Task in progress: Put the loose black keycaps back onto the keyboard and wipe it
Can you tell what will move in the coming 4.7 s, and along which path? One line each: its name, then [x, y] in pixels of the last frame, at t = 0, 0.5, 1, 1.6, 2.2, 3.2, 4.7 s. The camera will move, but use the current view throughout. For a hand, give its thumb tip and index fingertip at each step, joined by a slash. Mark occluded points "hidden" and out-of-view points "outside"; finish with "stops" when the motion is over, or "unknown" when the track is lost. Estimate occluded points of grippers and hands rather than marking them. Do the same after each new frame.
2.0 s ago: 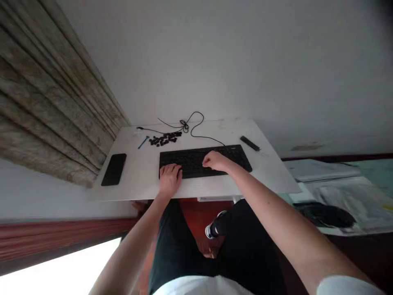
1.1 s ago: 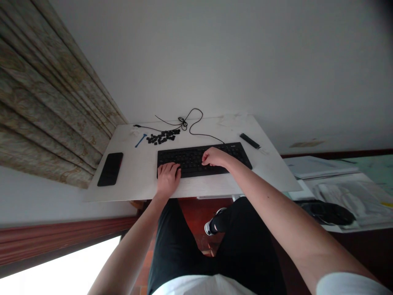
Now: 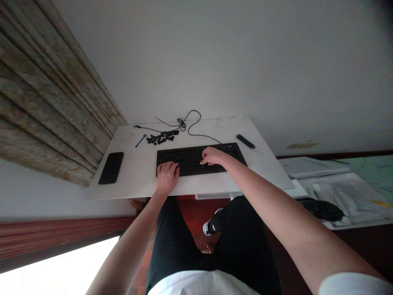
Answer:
black keycap: hidden hidden hidden hidden hidden [195, 168] [173, 157]
left hand: [178, 169]/[179, 165] [178, 169]/[179, 166] [172, 144]/[173, 138] [172, 140]/[173, 141] [175, 141]/[176, 139] [196, 170]/[195, 167] [160, 165]/[159, 160]
right hand: [199, 164]/[202, 163] [231, 151]/[232, 151] [226, 154]/[226, 152] [226, 154]/[227, 153] [226, 154]/[228, 154] [197, 169]/[194, 167] [172, 160]/[172, 161]

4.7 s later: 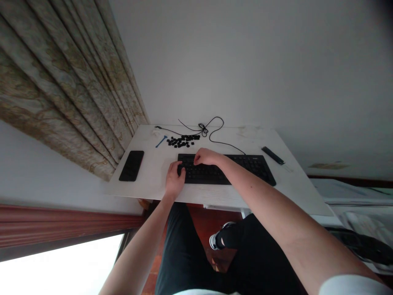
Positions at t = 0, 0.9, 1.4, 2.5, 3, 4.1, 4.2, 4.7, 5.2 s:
black keycap: hidden hidden hidden [197, 143] [209, 152] [226, 179] stops
left hand: [184, 170]/[183, 164] [184, 170]/[185, 164] [186, 169]/[186, 164] [197, 145]/[196, 143] [208, 153]/[206, 153] [225, 182]/[223, 179] stops
right hand: [195, 166]/[194, 166] [195, 167]/[195, 162] [236, 171]/[238, 173] [237, 171]/[237, 173] [238, 171]/[238, 172] [226, 183]/[224, 178] stops

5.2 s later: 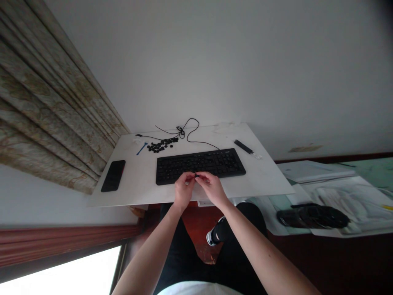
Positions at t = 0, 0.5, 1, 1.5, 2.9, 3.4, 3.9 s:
black keycap: [195, 175] [195, 177] [196, 176] [196, 177] [194, 179] [186, 163] [180, 158]
left hand: [195, 179]/[195, 176] [193, 180]/[195, 177] [194, 181]/[195, 177] [195, 181]/[196, 177] [191, 183]/[194, 177] [177, 177]/[175, 170] [176, 176]/[175, 170]
right hand: [196, 178]/[195, 176] [197, 180]/[194, 177] [197, 180]/[195, 176] [196, 181]/[195, 178] [194, 181]/[192, 180] [183, 164]/[184, 165] [180, 162]/[180, 162]

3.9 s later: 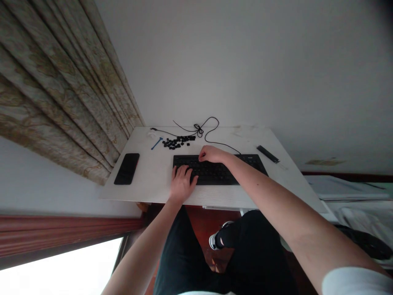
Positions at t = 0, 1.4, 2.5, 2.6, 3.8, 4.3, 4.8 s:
black keycap: hidden hidden hidden hidden [205, 160] [230, 184] [239, 179]
left hand: [196, 177]/[195, 171] [198, 178]/[197, 172] [182, 148]/[185, 145] [182, 147]/[184, 145] [202, 160]/[203, 159] [230, 187]/[227, 186] [208, 182]/[212, 179]
right hand: [199, 162]/[200, 162] [203, 154]/[203, 153] [241, 169]/[242, 169] [241, 169]/[241, 169] [245, 169]/[244, 169] [231, 190]/[227, 184] [241, 180]/[235, 179]

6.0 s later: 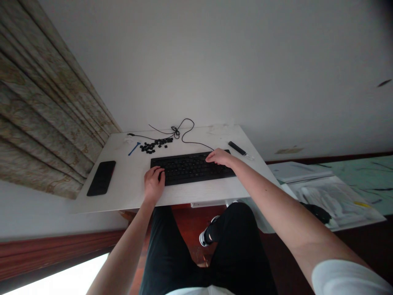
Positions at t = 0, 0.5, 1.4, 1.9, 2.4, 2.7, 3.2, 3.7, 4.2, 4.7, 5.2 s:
black keycap: hidden hidden hidden hidden hidden hidden hidden hidden hidden [151, 148] [176, 165]
left hand: [163, 174]/[165, 170] [163, 174]/[165, 170] [165, 173]/[166, 170] [165, 174]/[166, 170] [164, 175]/[166, 171] [150, 159]/[150, 155] [150, 153]/[151, 150] [145, 156]/[150, 151] [145, 154]/[147, 154] [151, 149]/[150, 147] [175, 166]/[174, 162]
right hand: [206, 162]/[205, 162] [205, 163]/[207, 162] [204, 164]/[210, 160] [205, 164]/[211, 161] [226, 160]/[229, 168] [220, 163]/[222, 166] stops

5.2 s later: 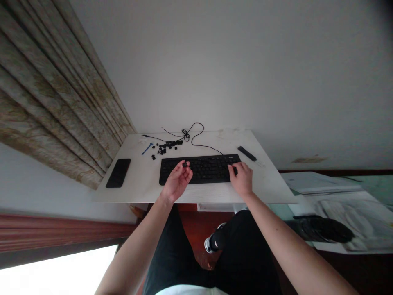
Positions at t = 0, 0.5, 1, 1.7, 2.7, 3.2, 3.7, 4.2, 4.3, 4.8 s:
black keycap: [185, 165] [197, 179] [195, 178] [184, 169] [184, 170] hidden hidden hidden hidden hidden
black keycap: hidden hidden hidden hidden hidden hidden hidden [170, 158] [181, 162] [201, 172]
left hand: [184, 166]/[184, 162] [197, 182]/[196, 179] [176, 177]/[178, 176] [166, 174]/[167, 169] [167, 172]/[168, 169] [167, 174]/[168, 170] [155, 158]/[154, 156] [169, 158]/[170, 157] [177, 162]/[179, 160] [198, 173]/[197, 171]
right hand: [230, 167]/[230, 170] [198, 183]/[196, 181] [194, 179]/[196, 180] [184, 171]/[183, 172] [184, 172]/[185, 167] [201, 162]/[203, 166] [203, 170]/[205, 171] [204, 170]/[205, 172] [204, 170]/[205, 172] [204, 174]/[201, 171]

